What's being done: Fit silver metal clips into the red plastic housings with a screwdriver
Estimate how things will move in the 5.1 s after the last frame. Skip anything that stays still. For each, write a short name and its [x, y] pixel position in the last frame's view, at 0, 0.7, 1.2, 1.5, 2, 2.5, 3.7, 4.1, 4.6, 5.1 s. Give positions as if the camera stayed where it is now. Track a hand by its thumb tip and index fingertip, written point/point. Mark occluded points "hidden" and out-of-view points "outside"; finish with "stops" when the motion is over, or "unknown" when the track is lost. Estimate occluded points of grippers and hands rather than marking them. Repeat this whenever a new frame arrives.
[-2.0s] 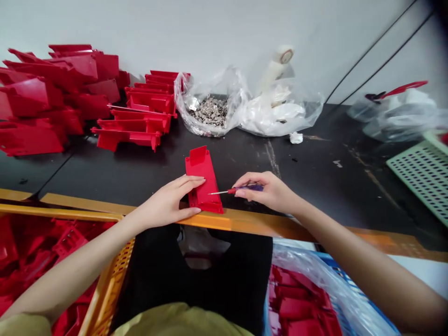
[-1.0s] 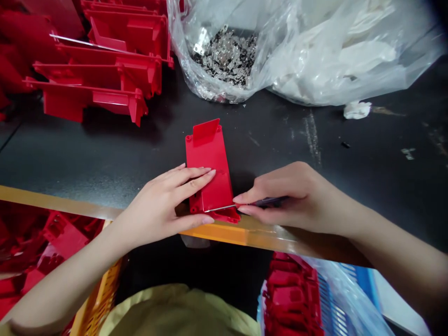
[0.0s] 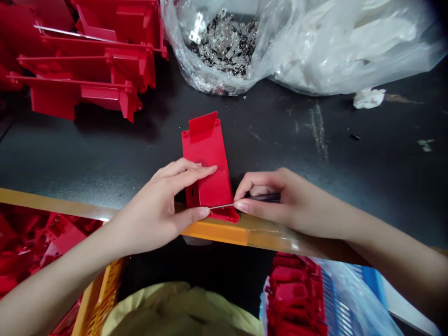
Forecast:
red plastic housing: [208, 168] [209, 169] [210, 170] [211, 169] [211, 172] [213, 172] [216, 174] [217, 173] [217, 174] [211, 172]
purple-handled screwdriver: [251, 200] [247, 201] [249, 201] [248, 199] [256, 196] [273, 203] [262, 207] [266, 207] [268, 210] [272, 208]
left hand: [210, 207]/[220, 172] [209, 215]/[217, 171] [212, 207]/[219, 169] [208, 204]/[214, 174] [206, 189]/[217, 170] [225, 201]/[225, 172] [224, 205]/[205, 180] [222, 205]/[213, 176] [226, 200]/[217, 174] [193, 200]/[204, 182]
right hand: [236, 205]/[240, 211] [236, 208]/[237, 208] [234, 204]/[238, 207] [231, 201]/[248, 209] [241, 198]/[256, 207] [261, 212]/[250, 208] [251, 211]/[250, 212] [249, 210]/[260, 220] [244, 213]/[263, 219] [255, 210]/[268, 217]

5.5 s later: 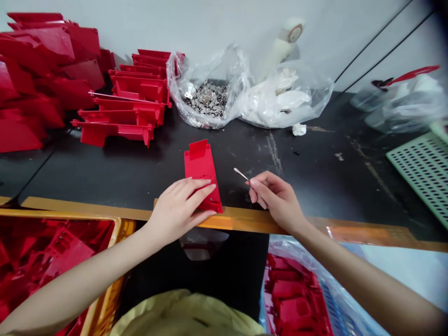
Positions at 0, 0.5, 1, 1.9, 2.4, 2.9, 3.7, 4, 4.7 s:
red plastic housing: [202, 175] [201, 181] [203, 183] [45, 286] hidden hidden hidden hidden hidden
red plastic housing: [113, 133] [113, 133] [113, 133] [113, 133] [113, 133] [113, 133] [202, 181] [227, 184] [200, 186]
purple-handled screwdriver: [252, 184] [276, 197] [271, 202] [272, 205] [271, 204] [278, 199] [284, 168] [272, 126] [294, 144]
left hand: [211, 211]/[212, 190] [200, 211]/[201, 204] [204, 218]/[209, 202] [14, 296]/[34, 288] [12, 279]/[10, 284] [44, 195]/[36, 209] [213, 202]/[230, 194] [215, 186]/[235, 181] [200, 157]/[178, 166]
right hand: [250, 181]/[251, 190] [275, 186]/[267, 190] [264, 188]/[259, 191] [272, 189]/[267, 190] [270, 189]/[266, 190] [273, 186]/[263, 187] [275, 167]/[272, 167] [260, 129]/[260, 126] [216, 106]/[221, 106]

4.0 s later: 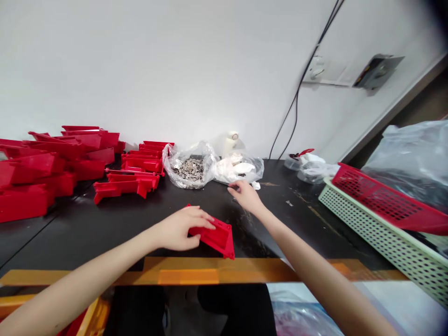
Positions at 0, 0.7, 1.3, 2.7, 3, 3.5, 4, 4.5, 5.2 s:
red plastic housing: [210, 233] [187, 237] [199, 246] [205, 233] stops
purple-handled screwdriver: [233, 188] [253, 200] stops
silver metal clip: hidden hidden [208, 178] [211, 195] [207, 200] [203, 203] stops
left hand: [199, 235]/[214, 229] [187, 212]/[170, 221] [199, 218]/[192, 224] [199, 212]/[190, 218] stops
right hand: [228, 189]/[229, 187] [198, 174]/[201, 173] [206, 180]/[209, 183] [212, 195]/[213, 193] [209, 200]/[210, 198] [207, 201]/[206, 202] stops

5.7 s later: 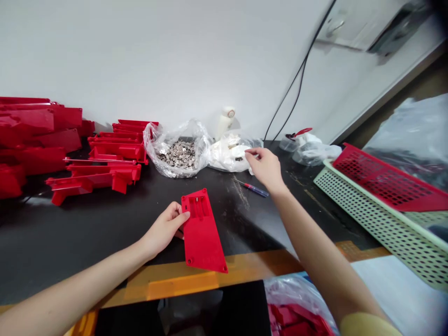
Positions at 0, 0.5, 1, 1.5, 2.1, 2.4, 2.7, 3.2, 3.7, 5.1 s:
red plastic housing: [202, 232] [202, 233] [201, 233] [201, 234] [201, 236] [202, 237] [202, 237] [200, 221] [208, 228] [197, 234]
purple-handled screwdriver: [252, 188] [252, 188] [252, 188] [252, 188] [252, 188] [252, 188] [252, 188] [247, 185] [251, 188] [200, 208]
silver metal clip: [197, 200] [195, 201] [196, 200] [193, 201] hidden hidden hidden [189, 197] [185, 208] [178, 229]
silver metal clip: hidden hidden hidden [207, 168] [189, 194] [187, 198] [188, 200] [183, 200] [181, 215] hidden
left hand: [193, 210]/[182, 217] [192, 210]/[181, 217] [192, 211]/[181, 217] [192, 211]/[181, 217] [191, 211]/[181, 216] [190, 211]/[182, 216] [189, 211]/[182, 216] [185, 208]/[180, 212] [175, 230]/[164, 236] [181, 247]/[178, 253]
right hand: [246, 155]/[244, 154] [234, 159]/[238, 155] [231, 154]/[233, 152] [212, 169]/[207, 165] [194, 193]/[190, 191] [193, 196]/[188, 197] [193, 197]/[190, 201] [240, 179]/[240, 176] [255, 192]/[255, 190] [170, 198]/[191, 217]

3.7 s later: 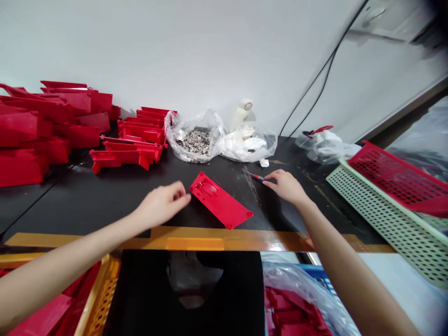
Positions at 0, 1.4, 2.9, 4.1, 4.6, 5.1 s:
red plastic housing: [220, 201] [210, 204] [209, 208] [203, 210] [205, 208] hidden
purple-handled screwdriver: [260, 178] [216, 182] [217, 181] [216, 194] [213, 190] [216, 197]
silver metal clip: [202, 183] [195, 198] [196, 203] hidden [196, 200] hidden
left hand: [192, 199]/[183, 203] [196, 214]/[193, 218] [198, 216]/[194, 228] [194, 213]/[192, 225] [196, 213]/[192, 226] unknown
right hand: [265, 181]/[265, 179] [194, 167]/[209, 186] [197, 170]/[213, 183] [193, 184]/[213, 192] stops

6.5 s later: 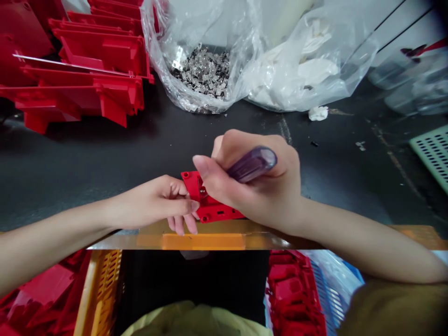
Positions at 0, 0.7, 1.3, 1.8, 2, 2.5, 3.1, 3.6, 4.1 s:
red plastic housing: [221, 205] [223, 204] [223, 205] [225, 203] [222, 208] [228, 197] [225, 199] stops
purple-handled screwdriver: [239, 172] [238, 175] [239, 171] [236, 163] [240, 173] [240, 155] [240, 157] [240, 158] [242, 161]
right hand: [187, 172]/[235, 191] [192, 175]/[239, 194] [191, 174]/[234, 190] [194, 172]/[220, 186] [194, 177]/[231, 192] [201, 155]/[230, 181] [204, 148]/[230, 177] [198, 154]/[230, 179] [193, 165]/[234, 181]

